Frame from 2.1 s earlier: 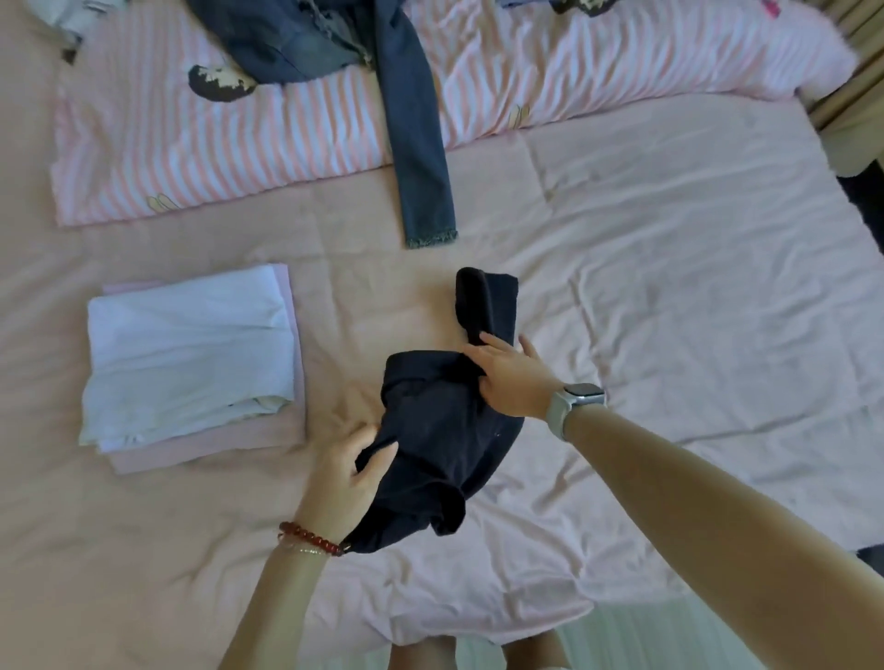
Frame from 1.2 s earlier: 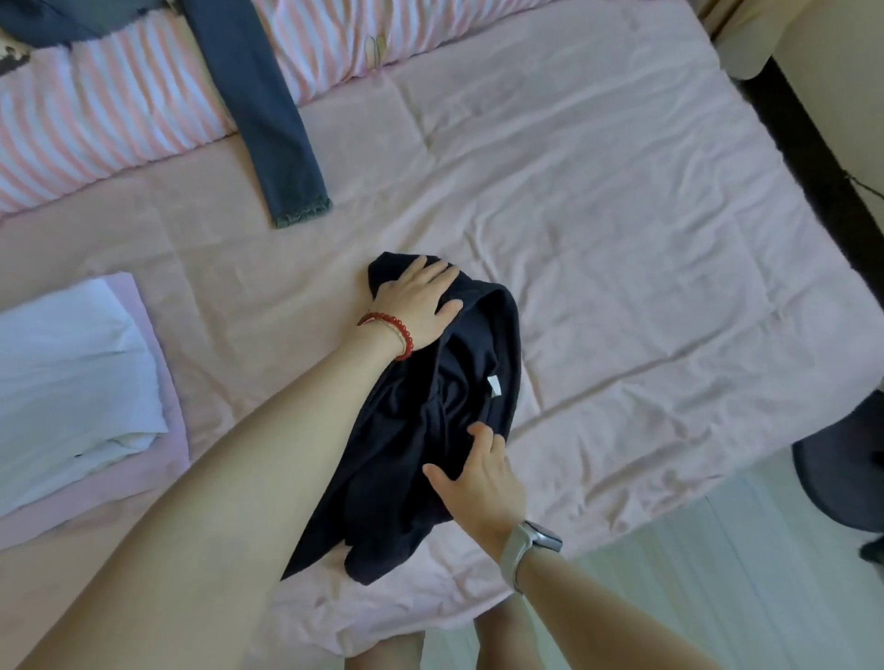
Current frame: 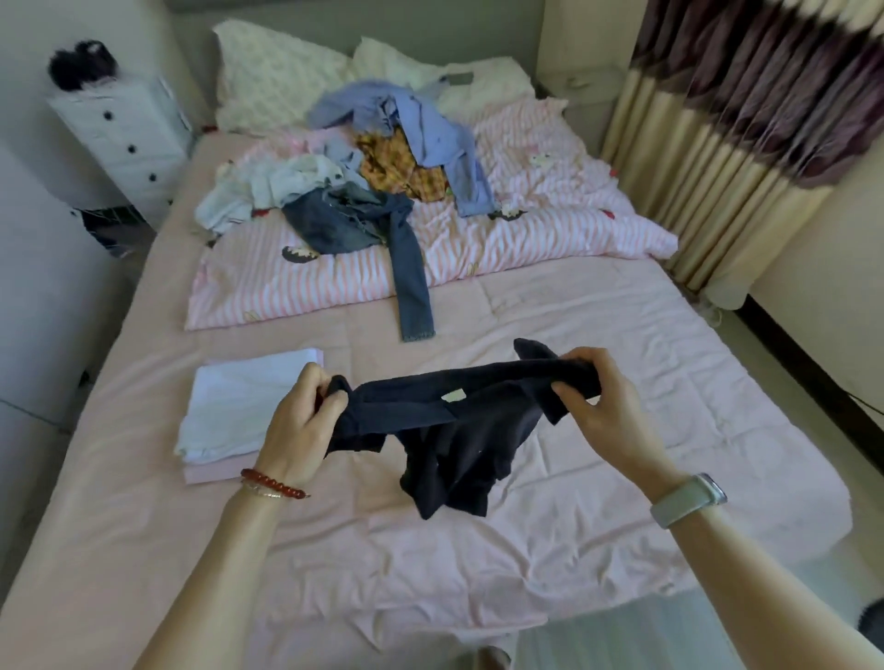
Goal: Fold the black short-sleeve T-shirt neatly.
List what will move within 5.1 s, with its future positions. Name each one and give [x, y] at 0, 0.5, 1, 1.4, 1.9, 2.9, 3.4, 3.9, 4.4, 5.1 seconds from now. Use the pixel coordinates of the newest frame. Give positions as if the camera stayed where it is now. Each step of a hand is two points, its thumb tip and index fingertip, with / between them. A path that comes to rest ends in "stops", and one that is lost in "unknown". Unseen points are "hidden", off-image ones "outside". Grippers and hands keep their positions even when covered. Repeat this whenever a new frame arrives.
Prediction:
black short-sleeve T-shirt: [459, 421] [431, 647] outside [459, 576] [444, 443] [457, 484] [459, 479] [452, 441] [444, 406] [446, 406]
left hand: [346, 385]/[328, 401] [239, 555]/[240, 548] outside/[282, 626] [312, 501]/[326, 460] [367, 456]/[377, 458] [378, 578]/[379, 588] [380, 571]/[384, 579] [351, 474]/[354, 473] [362, 397]/[364, 396] [364, 416]/[365, 423]
right hand: [559, 385]/[562, 363] [608, 496]/[630, 477] [608, 647]/[601, 603] [554, 449]/[558, 442] [511, 408]/[514, 401] [569, 552]/[569, 551] [563, 562]/[566, 570] [555, 448]/[557, 446] [511, 370]/[510, 363] [521, 383]/[520, 389]

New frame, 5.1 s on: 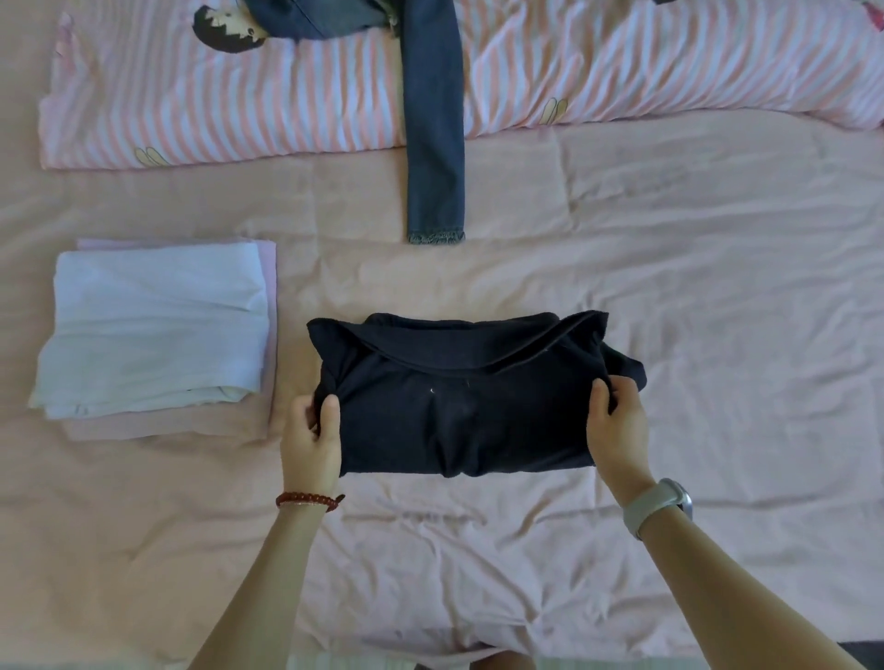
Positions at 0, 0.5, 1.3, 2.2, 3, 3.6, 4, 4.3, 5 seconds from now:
black short-sleeve T-shirt: [466, 401] [466, 416] [463, 410] [466, 402] [411, 385] [397, 405] [396, 409] [412, 405] [388, 409]
left hand: [329, 397]/[330, 409] [352, 382]/[328, 337] [334, 341]/[335, 345] [341, 432]/[316, 412] [301, 440]/[325, 430] [364, 420]/[333, 394] [333, 428]/[306, 394] [399, 424]/[387, 382] [370, 458]/[379, 499]
right hand: [600, 380]/[594, 387] [575, 383]/[591, 327] [613, 332]/[605, 332] [591, 418]/[625, 412] [354, 419]/[361, 378] [432, 348]/[425, 305] [438, 371]/[423, 335] [439, 373]/[424, 334] [390, 334]/[392, 298]

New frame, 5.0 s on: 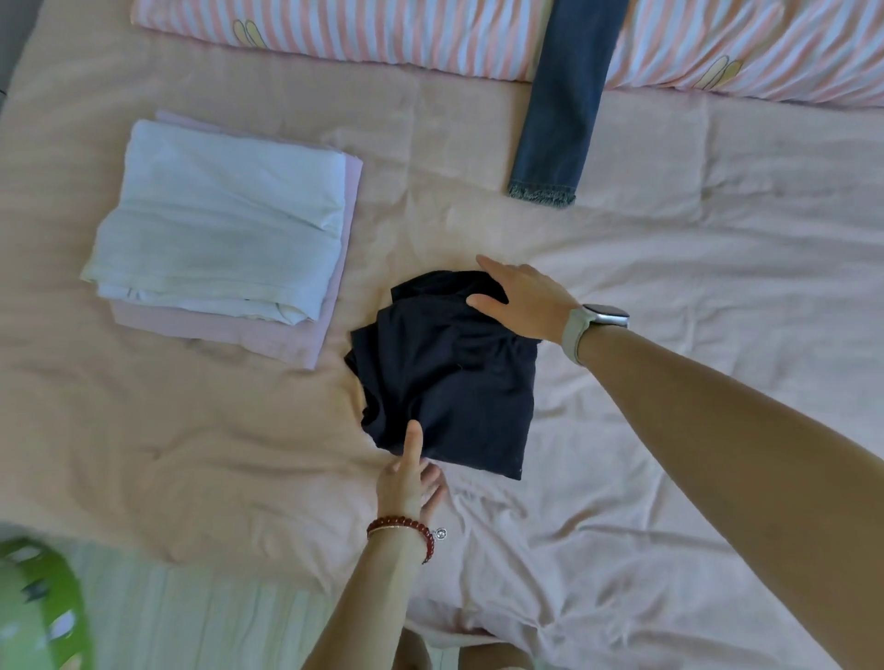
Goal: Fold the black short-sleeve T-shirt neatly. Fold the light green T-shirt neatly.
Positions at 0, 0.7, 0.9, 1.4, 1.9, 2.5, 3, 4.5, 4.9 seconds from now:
black short-sleeve T-shirt: [449, 373] [387, 385] [274, 317] [210, 220] [229, 224] stops
left hand: [421, 420]/[422, 466] [271, 354]/[268, 348] [153, 256]/[160, 248] [130, 194]/[101, 160] [193, 241]/[190, 192] outside outside outside outside
right hand: [470, 292]/[477, 254] [471, 340]/[476, 327] [384, 296]/[397, 258] [286, 232]/[321, 202] [248, 244]/[254, 198] outside outside outside outside

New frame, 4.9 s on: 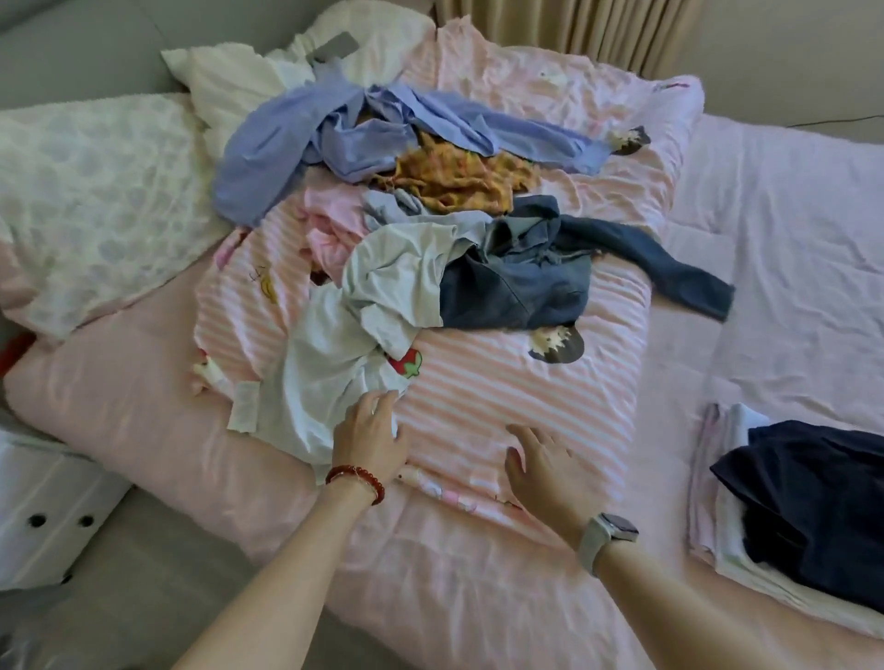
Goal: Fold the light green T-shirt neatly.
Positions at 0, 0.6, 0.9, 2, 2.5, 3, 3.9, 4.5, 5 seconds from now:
light green T-shirt with pink paw prints: [356, 338] [365, 334] [357, 370] [380, 456] [400, 442] [458, 436] [446, 492] [435, 479] [447, 500]
left hand: [400, 416]/[394, 384] [379, 333]/[388, 319] [373, 397]/[386, 385] [384, 441]/[397, 427] [362, 380]/[356, 368] [389, 438]/[384, 432] [399, 443]/[394, 435] [383, 425]/[389, 429] [401, 488]/[406, 516]
right hand: [509, 441]/[504, 414] [445, 343]/[455, 332] [418, 364]/[425, 349] [458, 489]/[466, 484] [515, 467]/[513, 459] [515, 519]/[523, 508] [486, 482]/[501, 452] [456, 524]/[450, 508] [497, 460]/[466, 402]

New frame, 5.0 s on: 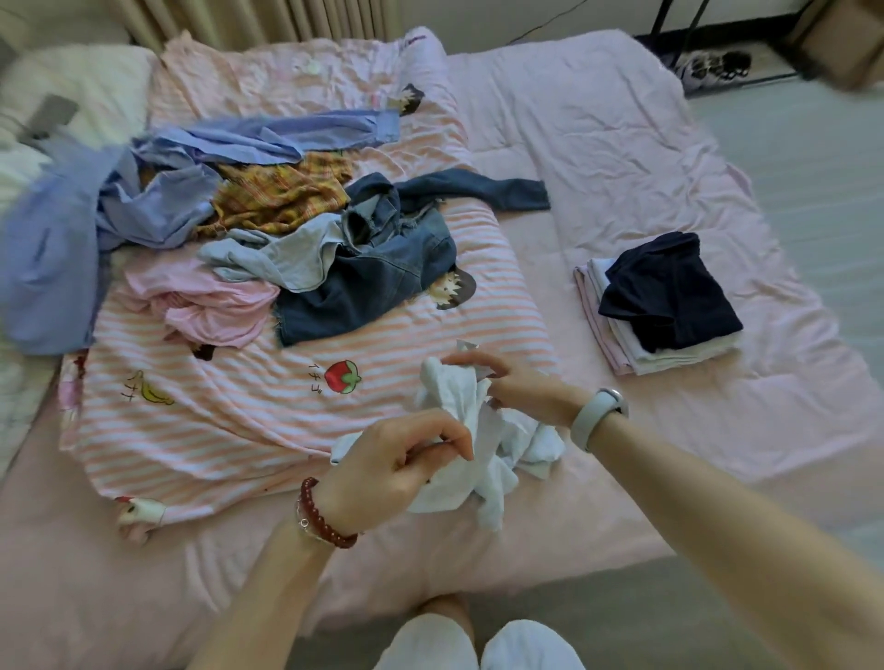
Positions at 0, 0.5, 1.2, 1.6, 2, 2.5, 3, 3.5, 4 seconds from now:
light green T-shirt with pink paw prints: [477, 442] [801, 531] outside [575, 510] [461, 386] [463, 397] [501, 379] [511, 369] [526, 357]
left hand: [455, 445]/[477, 457] [824, 408]/[848, 402] unknown
right hand: [488, 392]/[439, 365] outside unknown

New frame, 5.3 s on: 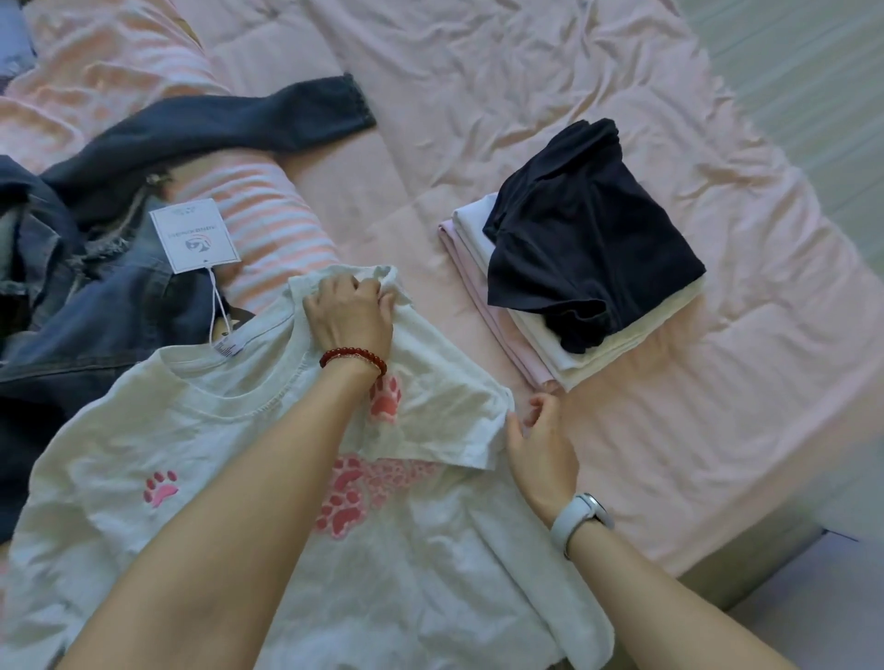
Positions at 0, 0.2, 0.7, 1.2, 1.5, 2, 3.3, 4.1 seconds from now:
light green T-shirt with pink paw prints: [345, 504] [335, 526] [343, 527] [192, 661] [268, 595] [312, 544] [305, 552] [402, 645]
left hand: [387, 283]/[369, 285] [356, 315]/[342, 296] [61, 618]/outside outside [28, 518]/[8, 492] [77, 471]/[38, 465] [28, 510]/[50, 501] outside
right hand: [513, 408]/[524, 400] [456, 442]/[449, 390] [276, 558]/[269, 501] [157, 623]/[140, 624] [303, 535]/[300, 540] [294, 540]/[301, 534] [409, 317]/[401, 311] [541, 496]/[527, 483]

